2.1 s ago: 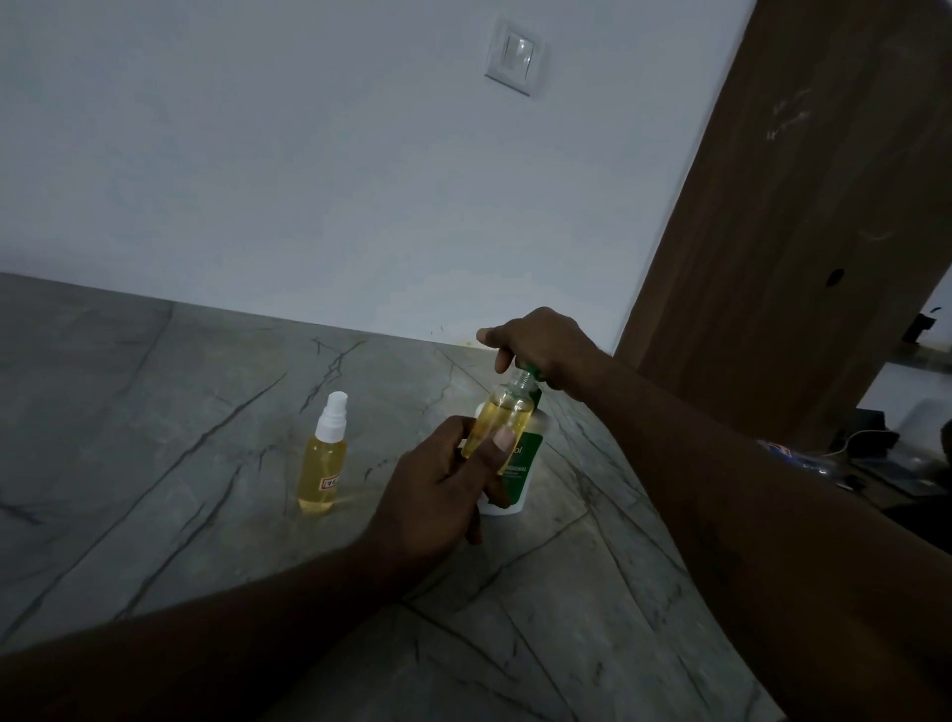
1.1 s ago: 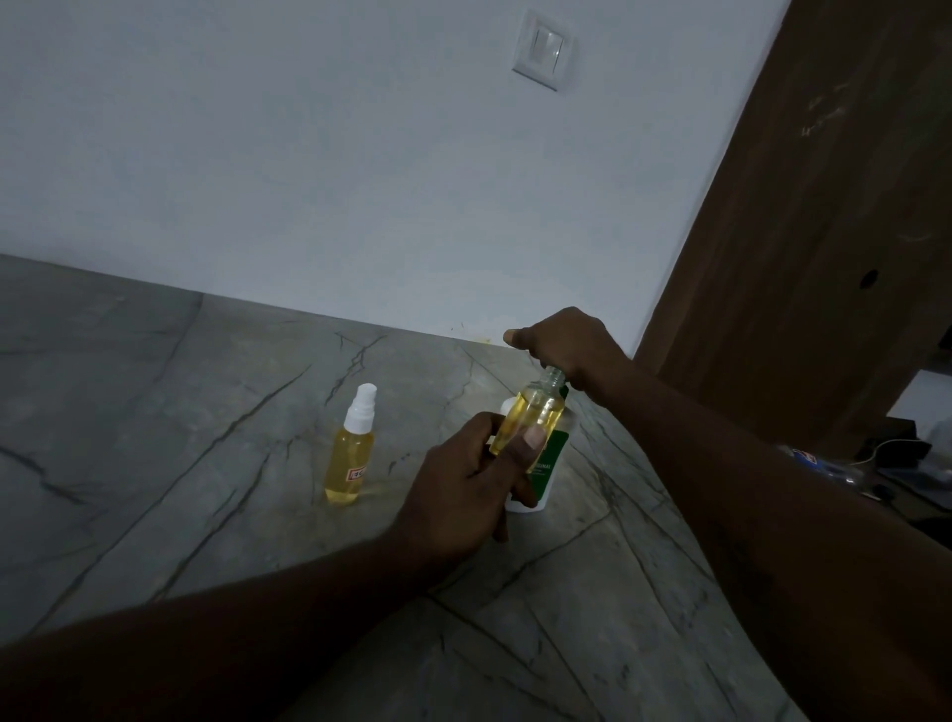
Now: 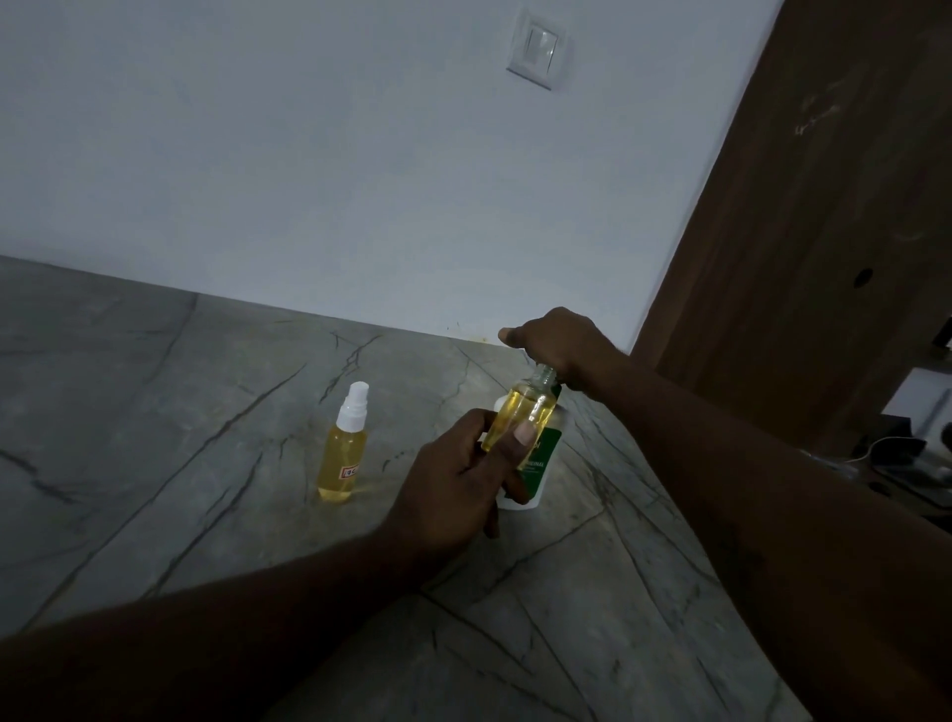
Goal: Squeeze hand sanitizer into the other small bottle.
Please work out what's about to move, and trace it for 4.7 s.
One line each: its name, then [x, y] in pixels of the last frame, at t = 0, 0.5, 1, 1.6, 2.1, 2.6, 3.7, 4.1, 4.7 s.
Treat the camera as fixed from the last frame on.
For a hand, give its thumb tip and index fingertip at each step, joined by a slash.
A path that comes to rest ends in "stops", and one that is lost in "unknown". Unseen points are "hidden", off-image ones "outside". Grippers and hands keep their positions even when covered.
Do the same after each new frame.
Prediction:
right hand: [501, 329]/[519, 352] [509, 332]/[524, 343] [507, 330]/[512, 358] [507, 333]/[526, 347] [510, 325]/[523, 352] [508, 327]/[522, 345] [524, 318]/[519, 314] [514, 325]/[524, 353] [514, 326]/[512, 335]

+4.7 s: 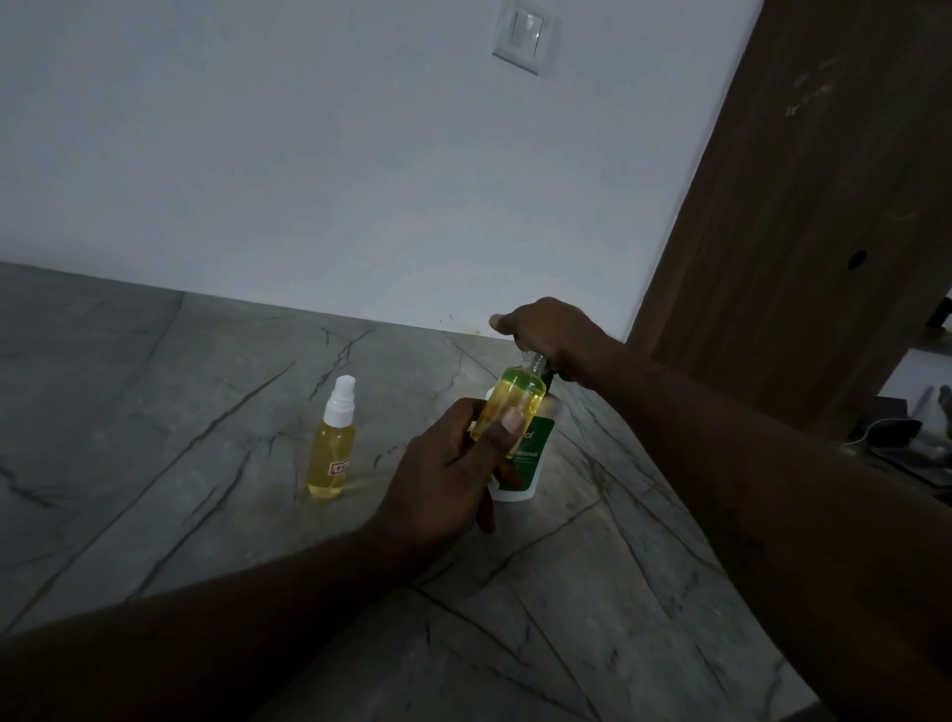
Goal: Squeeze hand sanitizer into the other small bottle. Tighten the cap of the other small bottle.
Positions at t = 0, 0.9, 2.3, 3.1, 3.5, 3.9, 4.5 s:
small clear bottle of yellow liquid: [510, 406] [511, 407] [513, 427] [437, 480] [421, 478] stops
blue spray cap with dip tube: hidden hidden hidden [465, 462] [474, 488] [475, 503] [511, 351]
left hand: [512, 412]/[513, 415] [512, 412]/[516, 415] [532, 442]/[510, 414] [455, 508]/[425, 478] [442, 504]/[411, 481] [443, 507]/[415, 472] [436, 499]/[430, 448]
right hand: [504, 315]/[503, 324] [496, 307]/[526, 333] [546, 431]/[526, 442] [476, 511]/[478, 494] [461, 507]/[485, 485] [465, 508]/[473, 494] [513, 357]/[509, 337]

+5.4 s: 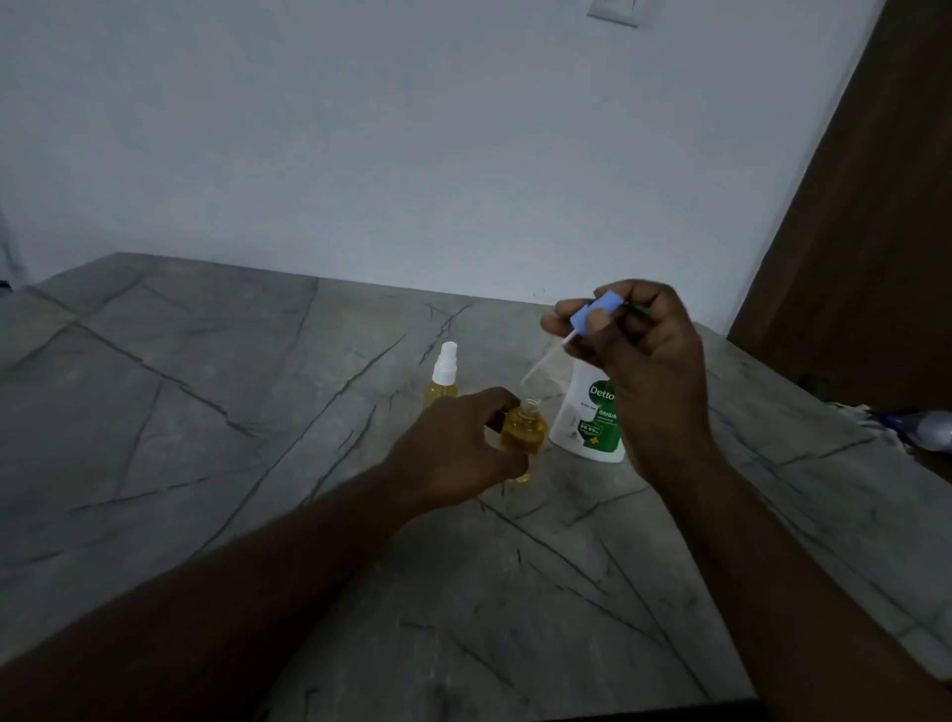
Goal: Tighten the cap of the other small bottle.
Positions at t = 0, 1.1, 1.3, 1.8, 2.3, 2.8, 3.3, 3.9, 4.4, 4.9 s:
blue spray cap with dip tube: [595, 313] [540, 392] stops
left hand: [531, 456]/[524, 411] [543, 460]/[527, 412] [549, 464]/[520, 414] [553, 474]/[527, 418] [541, 475]/[536, 423] [544, 480]/[523, 432] [551, 475]/[523, 428] [539, 480]/[527, 430] [550, 482]/[517, 430] [541, 481]/[534, 421]
right hand: [596, 314]/[598, 301] [536, 400]/[534, 379] [533, 402]/[536, 382] [538, 405]/[544, 386] [537, 404]/[544, 389] stops

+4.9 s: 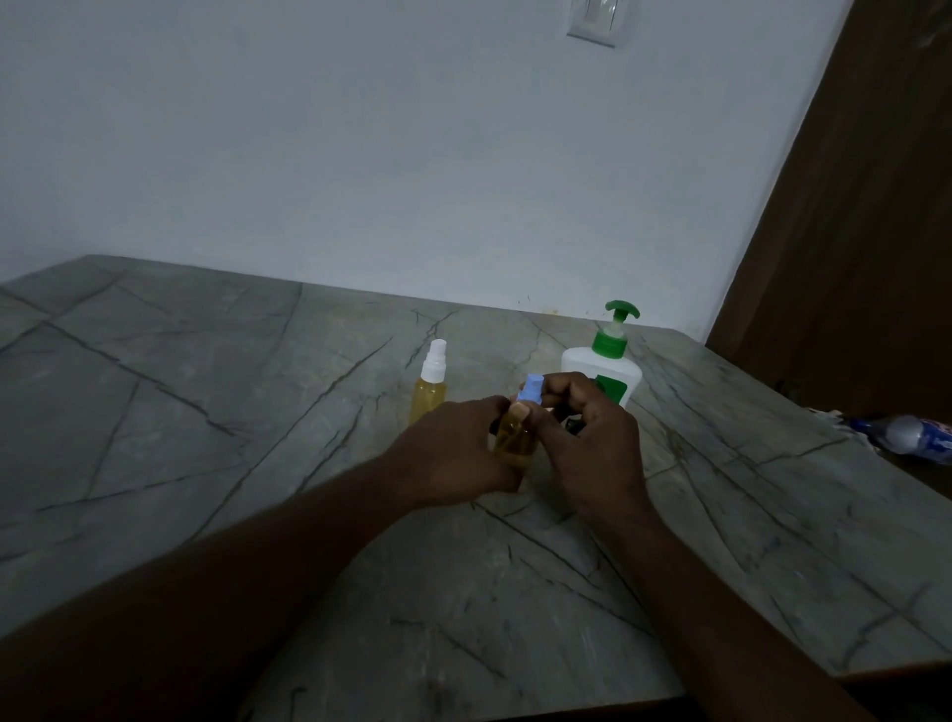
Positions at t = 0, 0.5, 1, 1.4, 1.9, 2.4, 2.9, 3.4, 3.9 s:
small clear bottle of yellow liquid: [516, 439] [518, 438] [518, 445] [512, 443] [492, 421] [487, 417] stops
blue spray cap with dip tube: [531, 390] [531, 389] [531, 393] [526, 389] [503, 371] stops
white Dettol bottle with green pump: [602, 383] [602, 383] [602, 383] [602, 383] [602, 383] [602, 383] [602, 383] [572, 392] [560, 392]
left hand: [529, 477]/[522, 417] [539, 471]/[512, 436] [536, 464]/[510, 431] [439, 483]/[393, 476] [454, 434]/[434, 389] [441, 426]/[428, 385] [453, 435]/[432, 365] [449, 439]/[432, 366] [443, 434]/[428, 367]
right hand: [518, 401]/[530, 389] [518, 401]/[529, 394] [510, 409]/[526, 389] [495, 430]/[513, 396] [469, 421]/[492, 371] [463, 417]/[494, 362] [570, 408]/[600, 397] [572, 433]/[599, 389] [567, 431]/[583, 388]

